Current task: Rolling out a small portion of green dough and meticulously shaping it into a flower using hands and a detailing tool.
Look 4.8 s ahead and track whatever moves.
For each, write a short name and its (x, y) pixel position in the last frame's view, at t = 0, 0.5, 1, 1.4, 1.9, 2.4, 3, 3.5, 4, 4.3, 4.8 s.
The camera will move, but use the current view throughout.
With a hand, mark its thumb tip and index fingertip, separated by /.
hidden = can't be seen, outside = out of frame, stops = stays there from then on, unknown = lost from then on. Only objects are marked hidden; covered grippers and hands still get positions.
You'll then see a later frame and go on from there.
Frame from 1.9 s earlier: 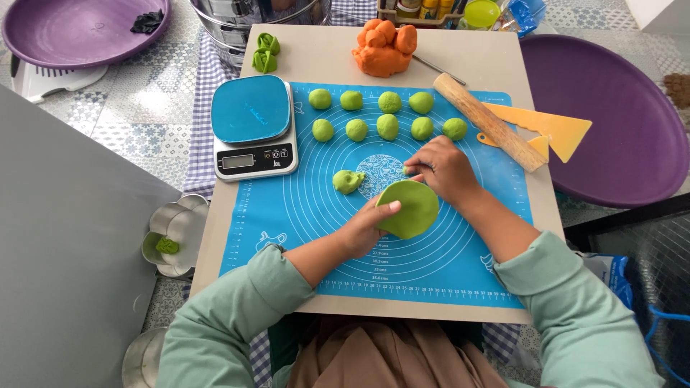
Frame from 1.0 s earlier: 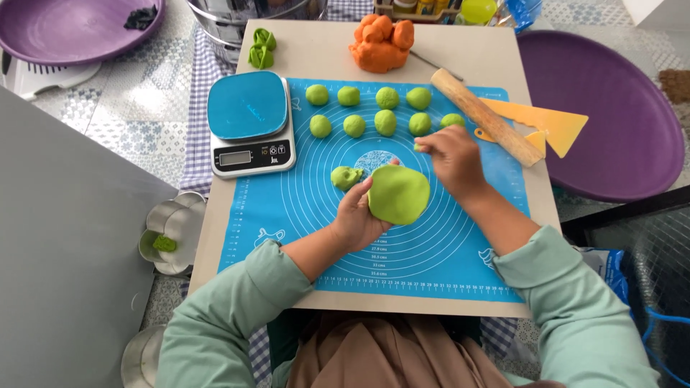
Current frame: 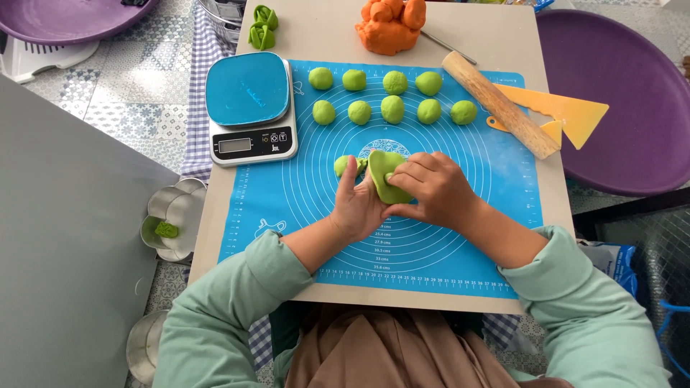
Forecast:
left hand: (351, 163)/(390, 150) (349, 172)/(370, 146) (360, 159)/(392, 156) (381, 160)/(398, 144) (391, 171)/(400, 152) (389, 172)/(402, 150) (390, 176)/(402, 154) (392, 177)/(404, 155) (390, 178)/(403, 156) (393, 173)/(406, 157) (399, 175)/(409, 156)
right hand: (381, 210)/(392, 181) (380, 193)/(386, 180) (390, 188)/(389, 187) (386, 198)/(382, 190) (399, 170)/(400, 162) (402, 163)/(404, 157) (403, 164)/(402, 158) (402, 169)/(404, 168) (397, 178)/(395, 169) (402, 172)/(402, 164) (407, 162)/(409, 161)

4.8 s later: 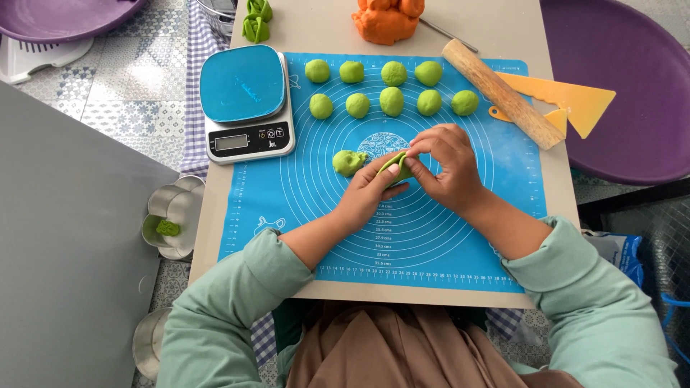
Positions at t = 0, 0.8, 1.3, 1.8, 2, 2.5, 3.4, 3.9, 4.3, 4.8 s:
flat green dough piece: (396, 168) (396, 176) (394, 180) (399, 177) (405, 180) (405, 184) (400, 193) (397, 184) (394, 173) (391, 168)
left hand: (399, 169)/(408, 149) (407, 181)/(410, 158) (406, 184)/(413, 162) (405, 180)/(410, 160) (400, 169)/(411, 161) (392, 183)/(414, 160) (396, 190)/(414, 160) (394, 188)/(407, 150) (385, 183)/(395, 142) (382, 175)/(384, 137)
right hand: (406, 157)/(408, 155) (401, 170)/(404, 165) (397, 178)/(399, 167) (398, 168)/(401, 162) (400, 168)/(405, 164) (406, 171)/(407, 167) (398, 184)/(396, 181) (401, 177)/(396, 178) (385, 199)/(393, 151) (387, 182)/(386, 169)

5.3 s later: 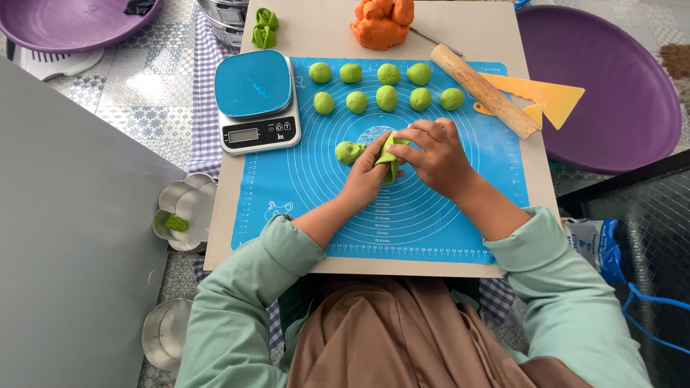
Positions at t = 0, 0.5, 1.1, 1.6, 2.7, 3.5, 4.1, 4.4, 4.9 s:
flat green dough piece: (390, 156) (392, 166) (398, 166) (397, 166) (396, 171) (391, 182) (391, 174) (385, 159) (387, 156)
left hand: (388, 164)/(391, 130) (392, 169)/(402, 137) (393, 171)/(407, 141) (391, 166)/(407, 141) (396, 170)/(409, 138) (397, 154)/(413, 172) (392, 151)/(407, 156) (380, 146)/(390, 139) (377, 148)/(385, 137)
right hand: (395, 153)/(391, 148) (395, 157)/(395, 153) (396, 163)/(394, 157) (397, 163)/(391, 155) (400, 164)/(401, 159) (396, 178)/(398, 169) (393, 195)/(392, 164) (389, 176)/(387, 151) (401, 164)/(390, 155)

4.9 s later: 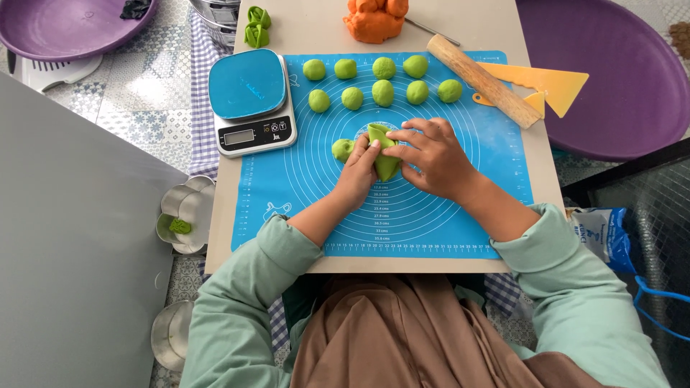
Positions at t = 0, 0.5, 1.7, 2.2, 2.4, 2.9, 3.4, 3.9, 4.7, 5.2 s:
left hand: (374, 145)/(382, 133) (377, 147)/(382, 131) (366, 135)/(391, 142) (372, 137)/(389, 142) (373, 139)/(395, 145) (374, 136)/(402, 150) (379, 138)/(403, 150) (378, 141)/(393, 140) (377, 146)/(383, 134) (378, 150)/(385, 135)
right hand: (398, 160)/(386, 152) (392, 161)/(390, 154) (428, 246)/(427, 238) (385, 156)/(383, 148) (388, 152)/(386, 144) (391, 154)/(384, 144) (394, 158)/(383, 130) (382, 178)/(378, 139) (388, 157)/(384, 159) (386, 157)/(385, 163)

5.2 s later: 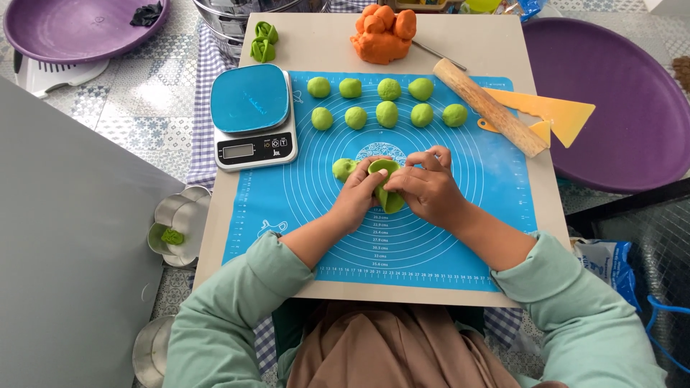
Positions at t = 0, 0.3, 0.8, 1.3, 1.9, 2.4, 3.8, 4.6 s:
flat green dough piece: (386, 185) (380, 176) (379, 169) (386, 172) (388, 176) (385, 172) (393, 179) (387, 188)
left hand: (379, 173)/(387, 158) (373, 165)/(382, 154) (370, 170)/(379, 147) (378, 178)/(388, 152) (381, 180)/(392, 155) (377, 173)/(387, 152) (384, 169)/(402, 166) (384, 170)/(402, 169)
right hand: (387, 183)/(386, 189) (381, 199)/(382, 189) (386, 186)/(391, 185) (389, 181)/(397, 178) (391, 186)/(395, 183) (386, 186)/(392, 173) (392, 181)/(399, 172) (390, 187)/(394, 184)

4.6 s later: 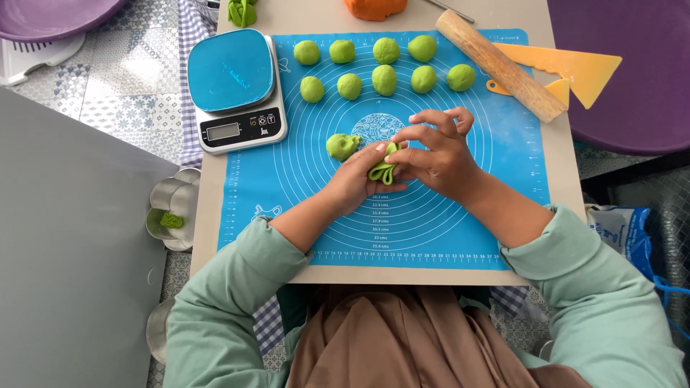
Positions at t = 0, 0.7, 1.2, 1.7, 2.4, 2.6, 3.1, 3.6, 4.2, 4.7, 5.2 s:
flat green dough piece: (385, 165) (383, 156) (383, 159) (386, 165) (392, 159) (392, 156) (384, 141) (379, 144) (378, 144) (382, 146) (384, 146)
thin metal detailing tool: (447, 8) (447, 8) (447, 8) (447, 8) (447, 8) (447, 8) (447, 8) (423, 2) (439, 1) outside (463, 120)
left hand: (381, 146)/(402, 142) (374, 142)/(380, 134) (389, 156)/(379, 144) (390, 160)/(390, 132) (397, 157)/(407, 143) (391, 149)/(401, 136) (381, 142)/(387, 124) (381, 145)/(385, 127) (379, 147)/(383, 120) (387, 153)/(384, 128) (389, 151)/(388, 127)
right hand: (387, 165)/(392, 161) (390, 168)/(389, 136) (389, 164)/(388, 150) (389, 163)/(394, 153) (399, 159)/(402, 159) (398, 159)/(399, 144) (471, 20)/(469, 21) (448, 10)/(447, 10) (473, 23)/(486, 16) outside (472, 100)/(473, 98)

